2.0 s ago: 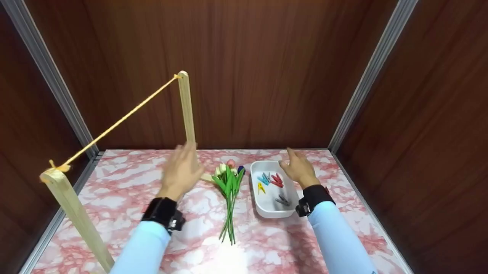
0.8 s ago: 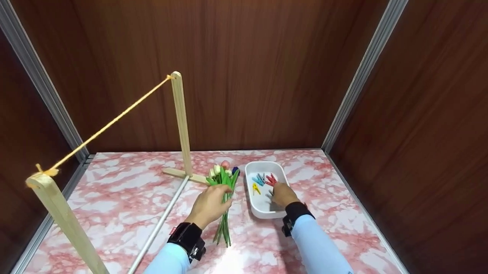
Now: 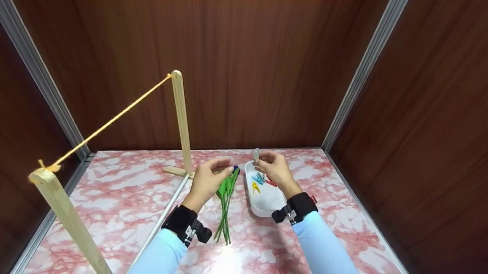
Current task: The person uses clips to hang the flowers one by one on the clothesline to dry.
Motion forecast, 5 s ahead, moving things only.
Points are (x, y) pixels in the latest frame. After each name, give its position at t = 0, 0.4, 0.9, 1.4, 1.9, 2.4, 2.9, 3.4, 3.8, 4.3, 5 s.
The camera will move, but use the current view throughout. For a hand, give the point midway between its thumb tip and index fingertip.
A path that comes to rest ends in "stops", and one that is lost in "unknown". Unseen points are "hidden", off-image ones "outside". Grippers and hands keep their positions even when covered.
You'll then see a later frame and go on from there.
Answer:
gray clothespin: (256, 155) (240, 154) (226, 160) (224, 162) (223, 163) (221, 162) (214, 163) (207, 161) (209, 161) (211, 143) (176, 64)
blue tulip: (230, 190) (230, 190) hidden hidden hidden hidden hidden (230, 178) (230, 180) (221, 165) (200, 130)
left hand: (236, 162) (230, 153) (227, 154) (228, 157) (229, 156) (226, 155) (219, 150) (213, 149) (216, 149) (219, 131) (184, 50)
right hand: (259, 156) (243, 155) (231, 161) (230, 165) (229, 165) (225, 164) (222, 164) (236, 194) (232, 196) (228, 180) (201, 126)

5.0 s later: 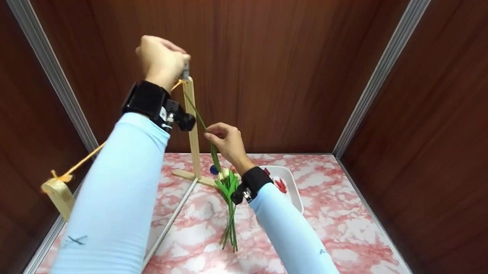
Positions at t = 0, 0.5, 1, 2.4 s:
gray clothespin: (186, 71) (176, 81) (176, 83) (179, 90)
blue tulip: (209, 139) (195, 136) stops
left hand: (195, 56) (179, 64) (180, 68) (181, 75)
right hand: (210, 131) (195, 124) (195, 122) (193, 119)

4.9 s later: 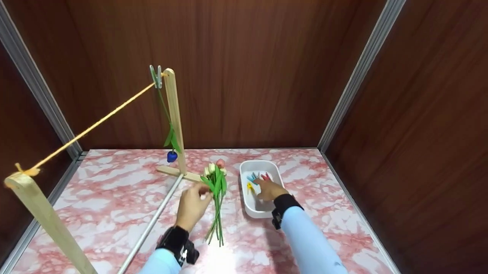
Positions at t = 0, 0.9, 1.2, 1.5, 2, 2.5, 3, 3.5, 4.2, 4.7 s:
yellow clothespin: (250, 187) (252, 188) (256, 172) (244, 170) (222, 166) (216, 162) (214, 168) (204, 167) (204, 165) (203, 159)
white tulip: hidden hidden hidden hidden hidden hidden hidden hidden (218, 192) (226, 185)
left hand: (216, 189) (219, 191) (223, 181) (228, 171) (228, 161) (223, 159) (218, 159) (209, 153) (207, 151) (209, 144)
right hand: (260, 186) (259, 189) (257, 173) (247, 171) (225, 170) (224, 168) (218, 170) unknown

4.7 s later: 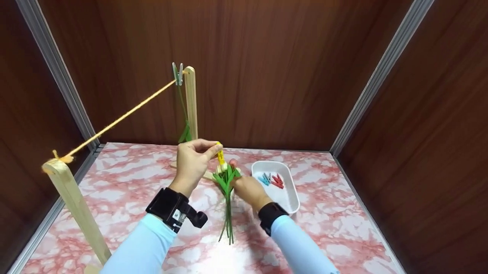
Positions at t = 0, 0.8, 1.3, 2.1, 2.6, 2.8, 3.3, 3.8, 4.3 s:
yellow clothespin: (220, 156) (207, 76) (170, 70) (173, 80) (172, 81) (172, 82) (172, 87) stops
white tulip: (238, 183) (218, 139) (196, 131) (189, 132) (189, 133) (187, 133) (184, 134) (186, 129) (181, 130)
left hand: (225, 142) (213, 62) (177, 56) (181, 68) (180, 67) (179, 67) (176, 71) stops
right hand: (239, 186) (215, 133) (193, 118) (188, 118) (187, 118) (185, 119) (183, 118) (185, 117) (195, 127)

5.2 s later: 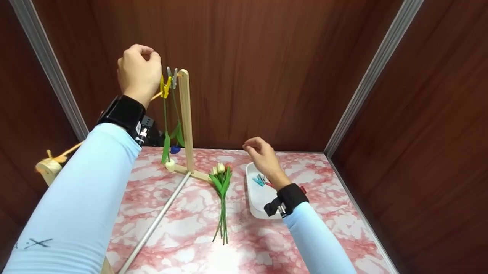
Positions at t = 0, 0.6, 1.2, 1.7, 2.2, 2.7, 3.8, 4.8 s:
light blue clothespin: (258, 180) (258, 180) (258, 180) (258, 180) (257, 189) (254, 198) (233, 157) (220, 161)
left hand: (159, 50) (219, 94) (219, 183) (212, 194) (209, 202) (211, 200) (221, 157) (230, 156)
right hand: (249, 144) (272, 152) (266, 181) (265, 191) unknown

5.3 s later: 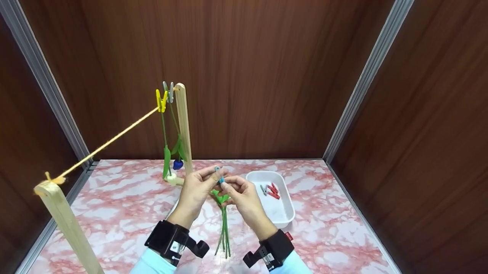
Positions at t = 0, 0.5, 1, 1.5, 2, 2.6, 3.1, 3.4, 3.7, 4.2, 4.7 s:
light blue clothespin: (220, 176) (219, 175) (212, 175) (209, 176) (206, 178) (210, 167) (212, 126) (168, 93) (152, 94) (150, 107) (152, 113)
pink tulip: (226, 197) (226, 197) (226, 197) (226, 196) (230, 200) (238, 189) (228, 163) (197, 155) (172, 156) (159, 156) (162, 154)
left hand: (227, 167) (226, 165) (219, 159) (215, 160) (212, 162) (219, 152) (219, 107) (180, 72) (162, 73) (159, 87) (160, 93)
right hand: (224, 181) (224, 179) (230, 181) (228, 209) (232, 212) (233, 191) (225, 158) (197, 150) (168, 146) (157, 142) (158, 138)

